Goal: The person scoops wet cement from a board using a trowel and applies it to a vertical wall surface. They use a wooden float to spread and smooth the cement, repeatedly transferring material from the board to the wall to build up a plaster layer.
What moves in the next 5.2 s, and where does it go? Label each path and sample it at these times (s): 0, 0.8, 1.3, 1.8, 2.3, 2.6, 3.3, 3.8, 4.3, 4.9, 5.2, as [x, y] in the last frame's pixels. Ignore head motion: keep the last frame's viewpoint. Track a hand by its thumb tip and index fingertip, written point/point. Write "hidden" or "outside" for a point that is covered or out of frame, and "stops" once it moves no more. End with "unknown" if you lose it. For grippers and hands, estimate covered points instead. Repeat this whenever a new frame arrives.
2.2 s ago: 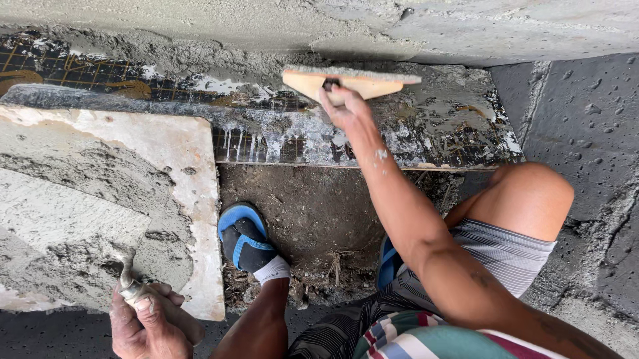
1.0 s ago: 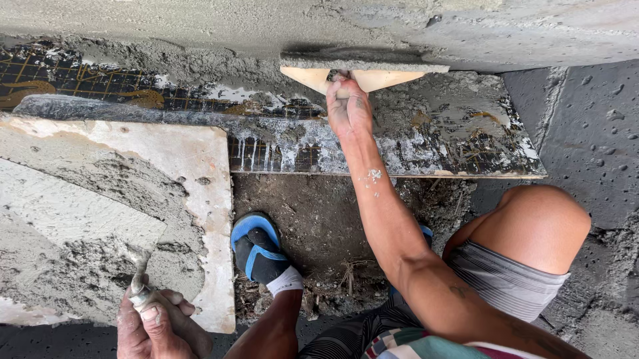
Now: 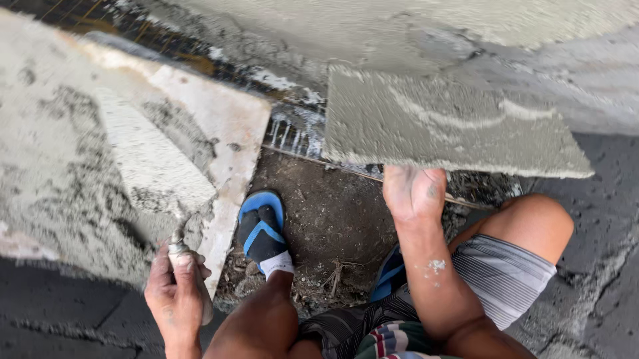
pointed metal trowel: [165, 182] [155, 255] [171, 226] [203, 203] [180, 157] [161, 169] [155, 157] [163, 149] [153, 152] [175, 149] [177, 147]
wooden float with orange plate: [444, 125] [345, 130] [263, 157] [305, 160] [408, 98] [417, 83] [418, 45] [394, 32] [311, 124] [425, 103] [420, 91]
left hand: [186, 255]/[181, 242] [177, 279]/[181, 279] [196, 276]/[196, 274] [210, 262]/[185, 246] [210, 233]/[184, 218] [201, 244]/[178, 229] [199, 235]/[179, 221] [201, 227]/[184, 214] [192, 232]/[181, 219] [203, 227]/[198, 218] [204, 225]/[198, 215]
right hand: [423, 151]/[421, 128] [345, 144]/[328, 137] [257, 173]/[247, 168] [315, 141]/[291, 135] [390, 98]/[394, 91] [395, 87]/[412, 80] [375, 60]/[401, 47] [340, 49]/[375, 33] [293, 149]/[290, 156] [398, 102]/[403, 99] [392, 96]/[397, 90]

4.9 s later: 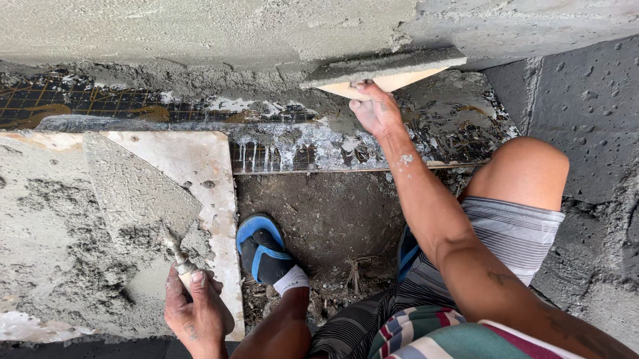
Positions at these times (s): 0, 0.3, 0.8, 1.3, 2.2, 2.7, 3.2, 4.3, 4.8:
pointed metal trowel: [148, 204] [150, 202] [151, 204] [153, 207] [150, 212] [155, 209] [159, 218] [168, 210] [168, 211]
wooden float with orange plate: [384, 75] [373, 66] [360, 49] [341, 25] [325, 92] [312, 57] [329, 38] [373, 46] outside
left hand: [198, 270]/[194, 262] [199, 268]/[193, 259] [199, 271]/[194, 261] [199, 273]/[192, 260] [198, 274]/[192, 263] [200, 270]/[198, 262] [208, 276]/[205, 268] [213, 271]/[202, 259] [216, 270]/[204, 257]
right hand: [356, 83]/[361, 79] [347, 81]/[350, 73] [335, 73]/[342, 62] [308, 52]/[317, 35] [302, 103]/[305, 96] [286, 66]/[289, 58] [290, 56]/[294, 45] [341, 61]/[346, 53] [406, 2]/outside

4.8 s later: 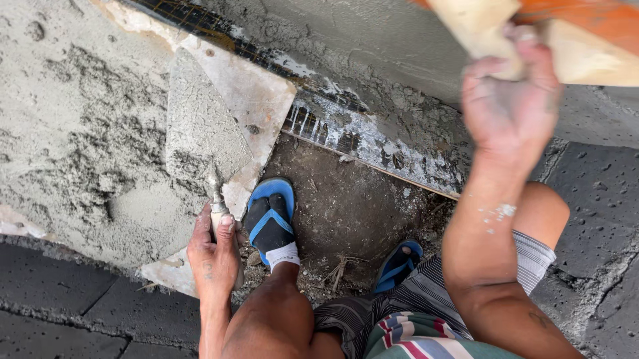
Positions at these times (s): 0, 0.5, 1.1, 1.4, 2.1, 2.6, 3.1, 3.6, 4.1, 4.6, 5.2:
pointed metal trowel: [205, 142] [180, 251] [171, 181] [161, 174] [101, 142] [271, 140] [278, 113] [239, 104] [238, 109] [243, 112] [243, 118]
wooden float with orange plate: [539, 30] [383, 101] [354, 103] [334, 107] [277, 129] [331, 140] [430, 145] [441, 101] [439, 93] [449, 85] [470, 83]
left hand: [229, 217]/[217, 201] [197, 297]/[199, 299] [146, 212]/[148, 221] [135, 202]/[138, 216] [117, 197]/[99, 205] [249, 202]/[240, 171] [259, 188]/[238, 161] [236, 193]/[213, 174] [233, 197]/[211, 176] [235, 197]/[218, 181] [236, 199]/[215, 181]
right hand: [531, 47]/[532, 36] [368, 146]/[372, 115] [356, 149]/[347, 123] [332, 155]/[321, 126] [276, 153]/[267, 142] [327, 152]/[309, 135] [430, 142]/[413, 129] [426, 89]/[436, 89] [419, 94]/[431, 91] [426, 94]/[437, 90] [436, 95]/[450, 90]

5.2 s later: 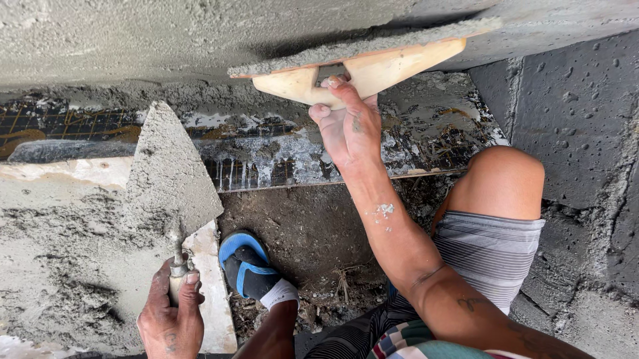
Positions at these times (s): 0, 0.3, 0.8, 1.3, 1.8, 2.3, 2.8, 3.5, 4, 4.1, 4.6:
pointed metal trowel: [172, 194] [168, 193] [166, 265] outside [172, 289] [179, 262] [214, 182] [115, 171] [175, 192] [178, 184] [214, 159]
wooden float with orange plate: [361, 60] [389, 146] [298, 183] [224, 207] [222, 202] [233, 209] [330, 158] [374, 83] [369, 92] [369, 90] [376, 77]
left hand: [195, 273]/[174, 262] [194, 270]/[174, 259] [201, 322]/[198, 315] outside [199, 308]/[205, 303] [205, 323]/[178, 312] [221, 270]/[196, 249] [113, 274]/[92, 252] [97, 249]/[97, 226] [104, 242]/[109, 216] [149, 211]/[151, 184]
right hand: [334, 89]/[347, 75] [352, 155]/[354, 131] [292, 178]/[274, 157] [239, 233]/[222, 217] [233, 228]/[223, 209] [229, 214]/[209, 212] [339, 146]/[311, 144] [351, 100]/[359, 98] [335, 107]/[351, 100] [336, 106]/[353, 99] [355, 96]/[374, 85]

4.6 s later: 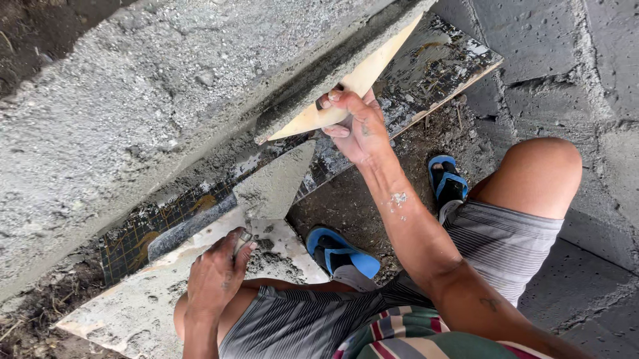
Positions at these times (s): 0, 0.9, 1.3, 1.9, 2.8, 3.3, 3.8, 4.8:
pointed metal trowel: [268, 191] [307, 123] [262, 183] [270, 194] [284, 183] [270, 203] [219, 230] [212, 230]
wooden float with orange plate: [344, 78] [254, 73] [351, 134] [326, 92] [311, 89] [252, 110] [332, 121] [163, 160]
left hand: [250, 246]/[240, 229] [260, 211]/[256, 199] [263, 218]/[258, 210] [263, 236]/[256, 236] [278, 216]/[268, 213] [275, 214]/[267, 209] [244, 230]/[241, 229] [213, 271]/[208, 270]
right hand: [338, 99]/[346, 83] [246, 137]/[271, 90] [348, 142]/[335, 135] [308, 97]/[313, 91] [301, 113]/[309, 100] [230, 151]/[251, 113] [325, 163]/[318, 156] [185, 212]/[181, 206]

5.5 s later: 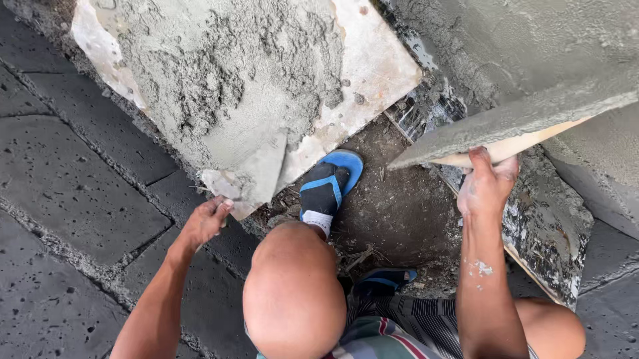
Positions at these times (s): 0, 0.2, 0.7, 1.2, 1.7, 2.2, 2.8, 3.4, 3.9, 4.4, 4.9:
pointed metal trowel: [255, 175] [224, 165] [154, 180] [177, 175] [178, 169] [186, 143] [135, 144] [193, 93] [206, 151] [265, 99] [274, 135]
wooden float with orange plate: [514, 130] [513, 131] [457, 92] [332, 67] [295, 85] [317, 85] [347, 92] [355, 106] [365, 120] [342, 115] [321, 115]
left hand: [229, 202]/[226, 203] [210, 198]/[212, 211] [194, 196]/[184, 201] [210, 191]/[196, 197] [209, 182]/[193, 183] [223, 161]/[214, 156] [176, 156]/[159, 157] [214, 126]/[197, 117] [232, 199]/[229, 196] [274, 142]/[274, 141] [275, 201]/[261, 179]
right hand: [474, 148]/[493, 135] [474, 157]/[494, 142] [445, 123]/[455, 100] [332, 106]/[326, 80] [303, 106]/[294, 81] [322, 103]/[316, 80] [350, 109]/[343, 90] [359, 117]/[351, 102] [369, 132]/[365, 115] [351, 131]/[339, 109] [338, 113]/[318, 107]

